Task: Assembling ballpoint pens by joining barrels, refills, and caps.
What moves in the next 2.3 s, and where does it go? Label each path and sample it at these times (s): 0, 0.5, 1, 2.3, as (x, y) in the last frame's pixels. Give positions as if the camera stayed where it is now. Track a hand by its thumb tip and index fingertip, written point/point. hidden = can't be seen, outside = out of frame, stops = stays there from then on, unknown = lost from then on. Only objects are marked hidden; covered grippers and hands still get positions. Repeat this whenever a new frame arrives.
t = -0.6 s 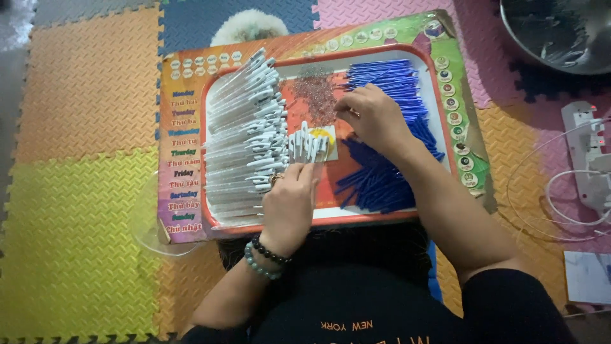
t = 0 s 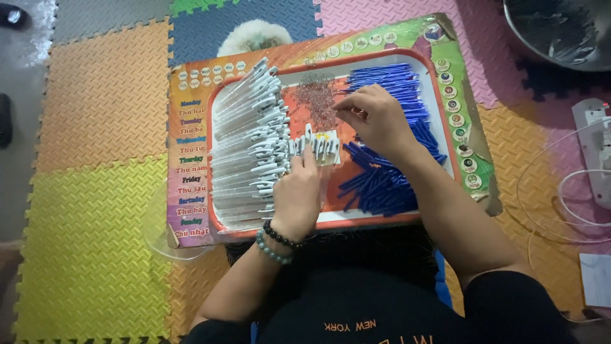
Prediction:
clear pen barrel with white clip: hidden (326, 160) (326, 162) (325, 173)
small metal spring: (335, 109) (326, 137) (331, 141) hidden
left hand: (309, 173)/(307, 145) (335, 180)/(324, 156) (332, 180)/(324, 156) (329, 182)/(333, 166)
right hand: (337, 113)/(338, 110) (332, 134)/(327, 137) (335, 136)/(332, 136) (395, 115)/(393, 113)

